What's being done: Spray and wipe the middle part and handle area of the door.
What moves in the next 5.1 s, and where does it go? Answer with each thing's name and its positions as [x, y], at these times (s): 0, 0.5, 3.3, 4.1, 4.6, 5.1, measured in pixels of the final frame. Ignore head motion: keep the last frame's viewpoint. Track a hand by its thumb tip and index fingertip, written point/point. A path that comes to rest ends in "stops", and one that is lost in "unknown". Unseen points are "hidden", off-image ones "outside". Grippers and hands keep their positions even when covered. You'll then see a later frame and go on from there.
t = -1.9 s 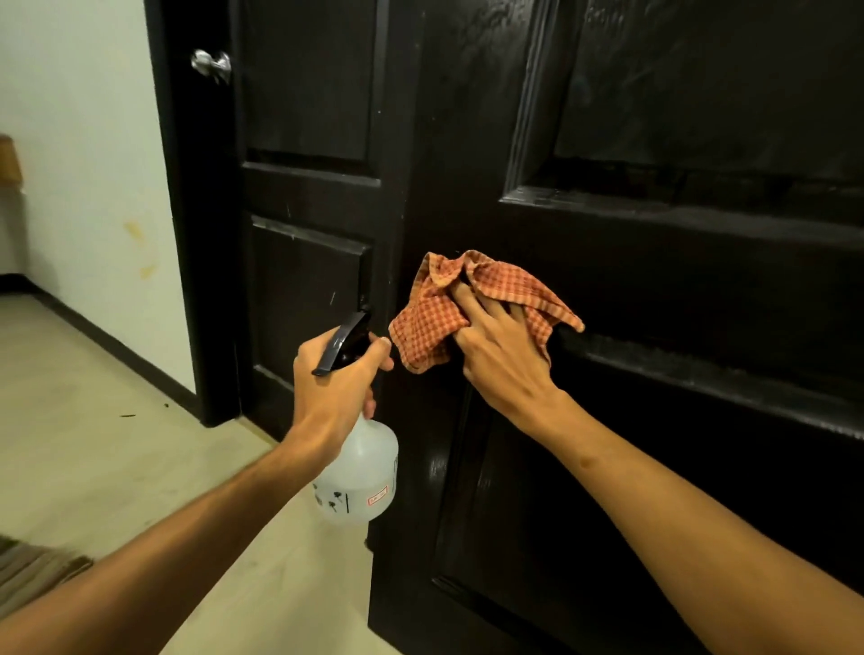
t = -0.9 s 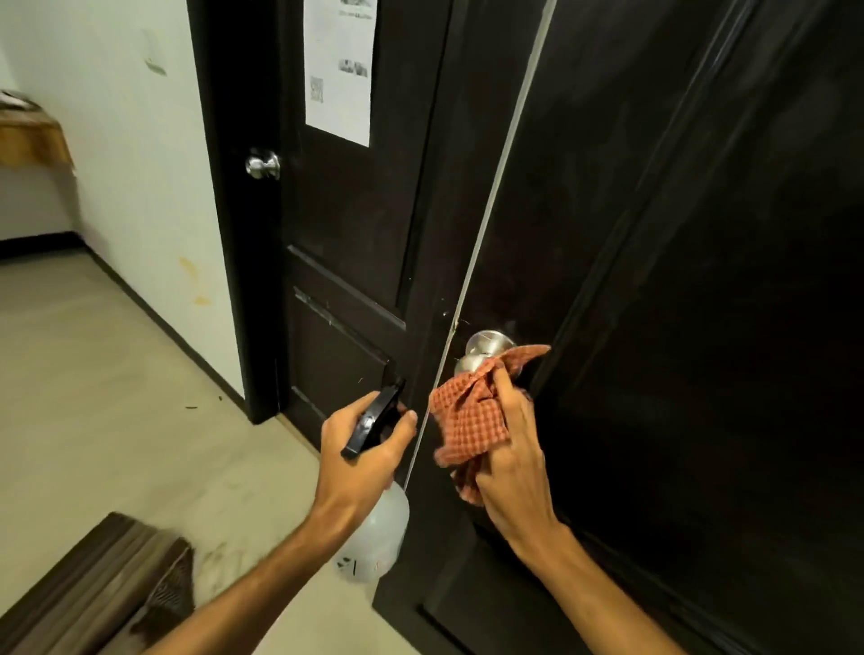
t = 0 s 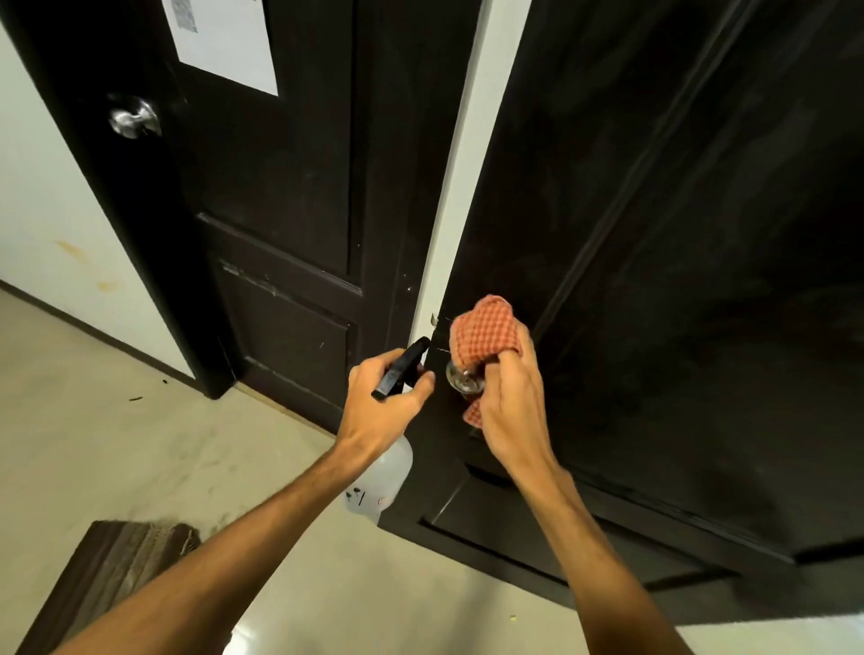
translucent spray bottle with black trigger: [381, 473] [363, 490] [329, 469] [350, 466] [341, 468] [329, 463]
orange checkered cloth: [483, 338] [495, 350] [473, 337] [512, 349] [493, 352] [476, 354]
left hand: [431, 373]/[427, 374] [404, 389]/[402, 389] [386, 370]/[384, 369] [393, 369]/[391, 368] [392, 369]/[376, 357] [373, 364]/[368, 360]
right hand: [491, 362]/[480, 332] [411, 388]/[418, 385] [444, 351]/[442, 351] [489, 353]/[496, 328] unknown

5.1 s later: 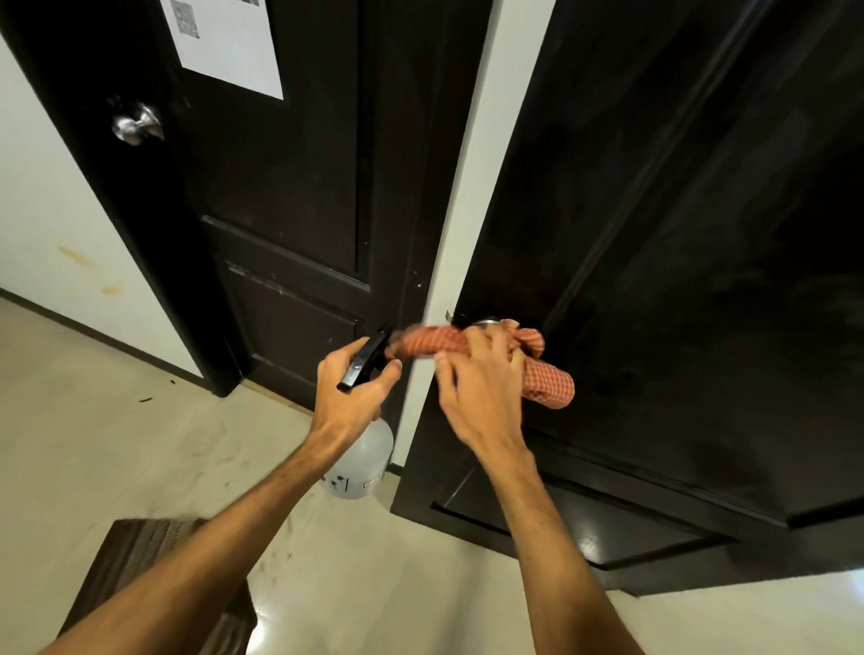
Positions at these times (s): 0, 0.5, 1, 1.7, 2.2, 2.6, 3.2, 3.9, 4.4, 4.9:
translucent spray bottle with black trigger: [360, 455] [351, 469] [337, 471] [358, 474] [338, 493] [327, 576] outside outside outside outside
orange checkered cloth: [493, 348] [513, 378] [467, 422] [493, 340] [494, 384] [520, 537] outside hidden hidden hidden
dark paneled door with silver knob: [655, 311] [655, 311] [655, 311] [689, 309] [690, 336] [736, 418] outside outside hidden hidden
left hand: [396, 361]/[390, 358] [386, 371]/[378, 365] [372, 371]/[360, 365] [396, 372]/[393, 370] [388, 391]/[384, 388] [388, 466]/[383, 459] outside outside outside outside
right hand: [451, 351]/[448, 356] [524, 371]/[509, 354] [517, 400]/[515, 386] [458, 374]/[460, 340] [451, 407]/[462, 374] [460, 556]/[483, 510] outside unknown

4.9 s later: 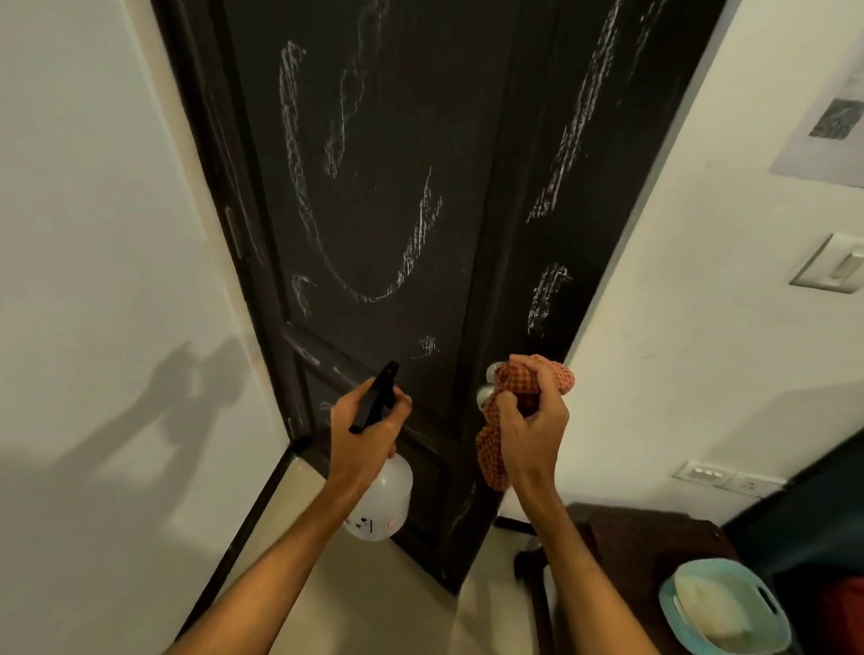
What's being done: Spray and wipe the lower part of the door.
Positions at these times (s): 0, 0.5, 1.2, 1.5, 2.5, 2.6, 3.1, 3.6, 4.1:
translucent spray bottle with black trigger: [381, 496] [303, 428] [348, 370] [357, 357] [334, 218] [336, 197] [385, 123] [349, 58] outside
orange checkered cloth: [514, 398] [420, 390] [437, 382] [451, 366] [460, 167] [471, 138] [522, 3] outside outside
dark paneled door with silver knob: [412, 270] [385, 236] [417, 182] [423, 178] outside stops
left hand: [401, 400]/[401, 403] [343, 347]/[341, 348] [386, 300]/[384, 302] [392, 288]/[391, 291] [372, 125]/[367, 138] [377, 96]/[373, 111] outside/[426, 9] outside outside
right hand: [505, 392]/[512, 361] [406, 351]/[453, 299] [431, 320]/[476, 277] [444, 307]/[485, 263] [480, 152]/[514, 132] [479, 129]/[528, 100] [517, 7]/outside outside outside

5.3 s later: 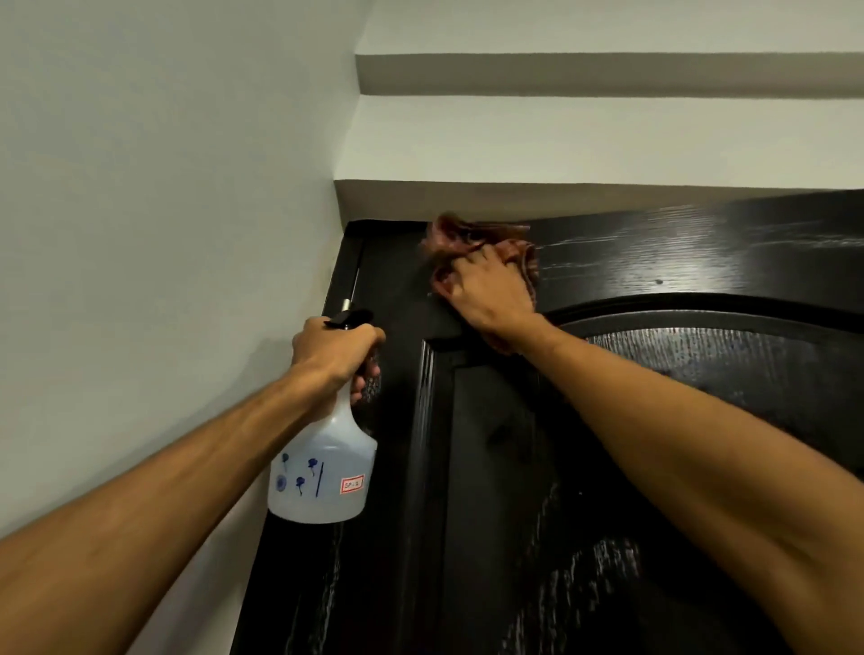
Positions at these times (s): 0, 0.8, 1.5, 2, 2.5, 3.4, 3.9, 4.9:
translucent spray bottle with black trigger: [324, 462] [536, 411] [813, 387] [569, 384] [347, 385] [393, 401] [669, 408] [830, 537]
orange checkered cloth: [482, 257] [801, 236] outside [773, 234] [466, 267] [556, 255] [841, 233] outside
left hand: [378, 339]/[378, 351] [585, 294]/[586, 307] outside [631, 278]/[621, 293] [410, 285]/[403, 299] [463, 286]/[449, 298] [732, 288]/[715, 301] outside
right hand: [447, 278]/[453, 260] [750, 243]/[752, 209] outside [708, 246]/[713, 212] [435, 294]/[439, 272] [513, 290]/[506, 252] [829, 256]/[799, 241] outside

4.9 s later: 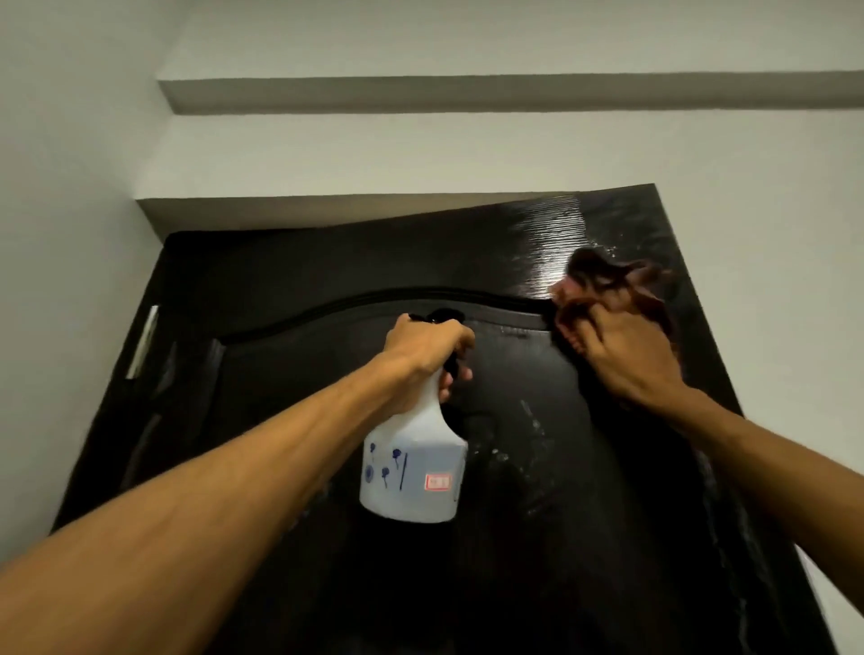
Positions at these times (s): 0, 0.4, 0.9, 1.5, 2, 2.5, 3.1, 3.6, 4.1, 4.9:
translucent spray bottle with black trigger: [414, 459] [192, 545] [5, 576] outside [6, 626] [240, 592] [329, 544] [137, 545] [199, 577] [643, 549]
orange checkered cloth: [610, 294] [450, 354] [237, 377] [138, 394] [284, 353] [453, 373] [488, 367] [317, 356] [356, 450] [754, 327]
left hand: [468, 344]/[469, 357] [274, 409]/[274, 427] [106, 429]/[107, 442] [62, 467]/[68, 474] [107, 467]/[109, 475] [313, 445]/[316, 457] [385, 404]/[383, 419] [218, 397]/[220, 411] [286, 427]/[286, 437] [680, 406]/[684, 425]
right hand: [582, 315]/[581, 304] [401, 385]/[405, 342] [206, 416]/[224, 393] [106, 446]/[128, 420] [245, 389]/[259, 355] [429, 401]/[439, 387] [468, 389]/[476, 379] [269, 402]/[276, 360] [341, 491]/[341, 464] [718, 341]/[705, 315]

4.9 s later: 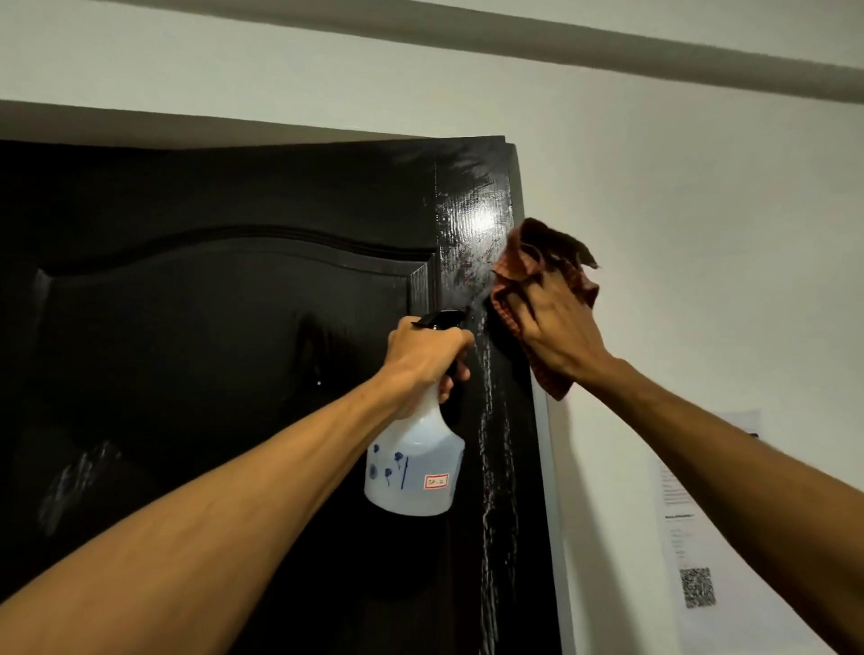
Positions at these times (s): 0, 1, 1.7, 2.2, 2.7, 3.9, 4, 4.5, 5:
translucent spray bottle with black trigger: [414, 458] [325, 565] outside outside outside outside outside outside outside
orange checkered cloth: [543, 280] [499, 362] [339, 370] [97, 466] outside [30, 572] [65, 586] [334, 499] [407, 543]
left hand: [465, 344]/[464, 360] [382, 419]/[380, 429] [120, 498]/[122, 506] outside outside outside outside [159, 619]/[155, 640] outside
right hand: [513, 290]/[512, 267] [456, 397]/[459, 347] [291, 393]/[303, 343] [39, 534]/[46, 479] outside outside [42, 641]/[55, 607] [299, 537]/[313, 517] [348, 577]/[361, 543]

